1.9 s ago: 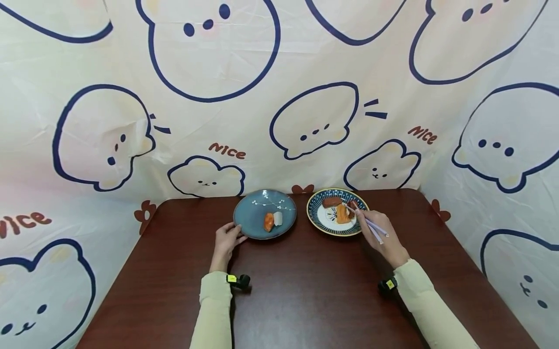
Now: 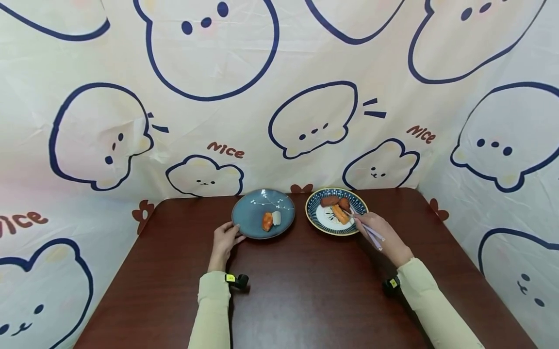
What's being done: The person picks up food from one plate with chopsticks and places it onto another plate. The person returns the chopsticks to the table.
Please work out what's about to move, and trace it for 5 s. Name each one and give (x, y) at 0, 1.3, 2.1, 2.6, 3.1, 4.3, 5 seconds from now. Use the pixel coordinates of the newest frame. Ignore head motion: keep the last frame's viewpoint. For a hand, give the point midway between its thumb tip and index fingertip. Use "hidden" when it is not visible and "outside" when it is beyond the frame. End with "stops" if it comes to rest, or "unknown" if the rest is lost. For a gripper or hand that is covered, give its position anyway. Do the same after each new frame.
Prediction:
lavender chopsticks: (364, 225) (373, 213) (367, 217) (360, 222) (363, 225) (361, 218) (350, 215)
orange-brown chicken wing: (345, 204) (348, 204) (343, 201) (341, 201) (337, 203) (329, 202) (329, 203)
right hand: (347, 220) (358, 211) (351, 216) (344, 218) (344, 222) (344, 217) (336, 216)

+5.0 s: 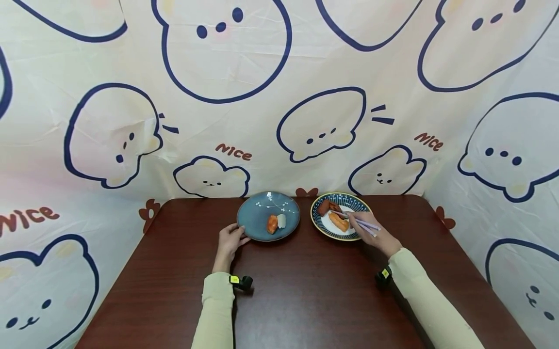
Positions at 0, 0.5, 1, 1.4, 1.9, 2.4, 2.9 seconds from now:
lavender chopsticks: (355, 220) (354, 225) (354, 225) (352, 225) (347, 226) (344, 225) (338, 226)
orange-brown chicken wing: (335, 207) (335, 205) (333, 201) (330, 199) (324, 198) (318, 197) (311, 197)
right hand: (342, 221) (338, 221) (337, 217) (335, 217) (331, 217) (327, 217) (320, 218)

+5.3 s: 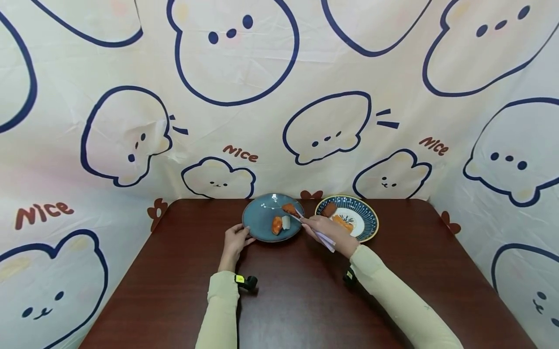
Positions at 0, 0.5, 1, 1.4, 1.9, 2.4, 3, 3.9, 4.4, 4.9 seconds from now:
lavender chopsticks: hidden hidden (308, 227) (308, 227) (310, 228) (316, 227) (335, 222) (348, 216) (351, 216) (354, 216)

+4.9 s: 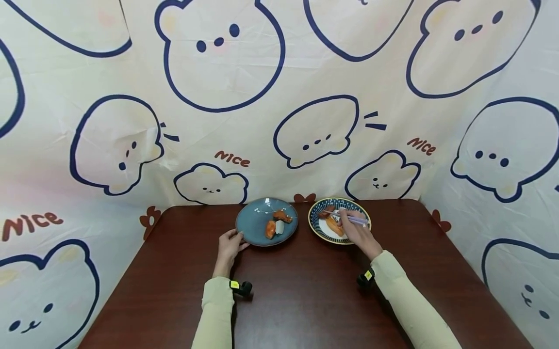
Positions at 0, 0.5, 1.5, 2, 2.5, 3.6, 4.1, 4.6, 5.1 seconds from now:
lavender chopsticks: (346, 217) (339, 220) (337, 223) (335, 232) (336, 240) (337, 237) (337, 234) (340, 224) (340, 225)
dark red-brown meat slice: (325, 213) (321, 212) (319, 219) (318, 218) (319, 219) (320, 218) (322, 220) stops
right hand: (332, 217) (324, 220) (325, 227) (321, 232) (321, 233) (322, 230) (325, 233) (328, 228) (326, 226)

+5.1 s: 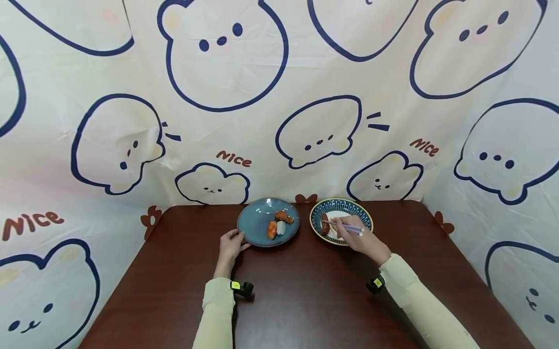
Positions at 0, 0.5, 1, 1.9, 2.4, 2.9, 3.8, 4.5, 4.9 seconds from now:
lavender chopsticks: (342, 226) (347, 222) (351, 218) (343, 233) (344, 228) (345, 223) (352, 214) (352, 214) (343, 224)
right hand: (328, 227) (335, 225) (337, 220) (328, 235) unknown

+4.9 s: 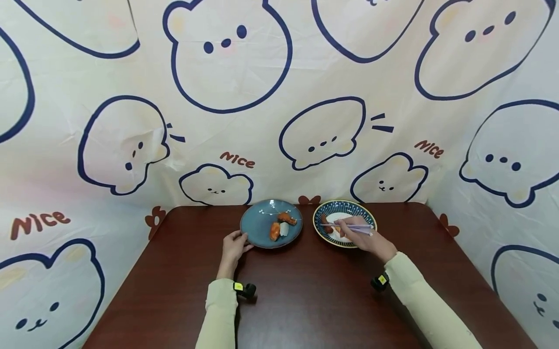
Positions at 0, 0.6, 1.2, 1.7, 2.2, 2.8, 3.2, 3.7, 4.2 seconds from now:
lavender chopsticks: (347, 226) (347, 230) (342, 242) (340, 241) (338, 239) (328, 238) (322, 237) (315, 236) (306, 239)
dark red-brown meat slice: (327, 225) (328, 225) (324, 217) (322, 215) (317, 212) (304, 210) (298, 209) (291, 208) (282, 214)
right hand: (332, 229) (330, 231) (326, 233) (325, 231) (321, 230) (309, 231) unknown

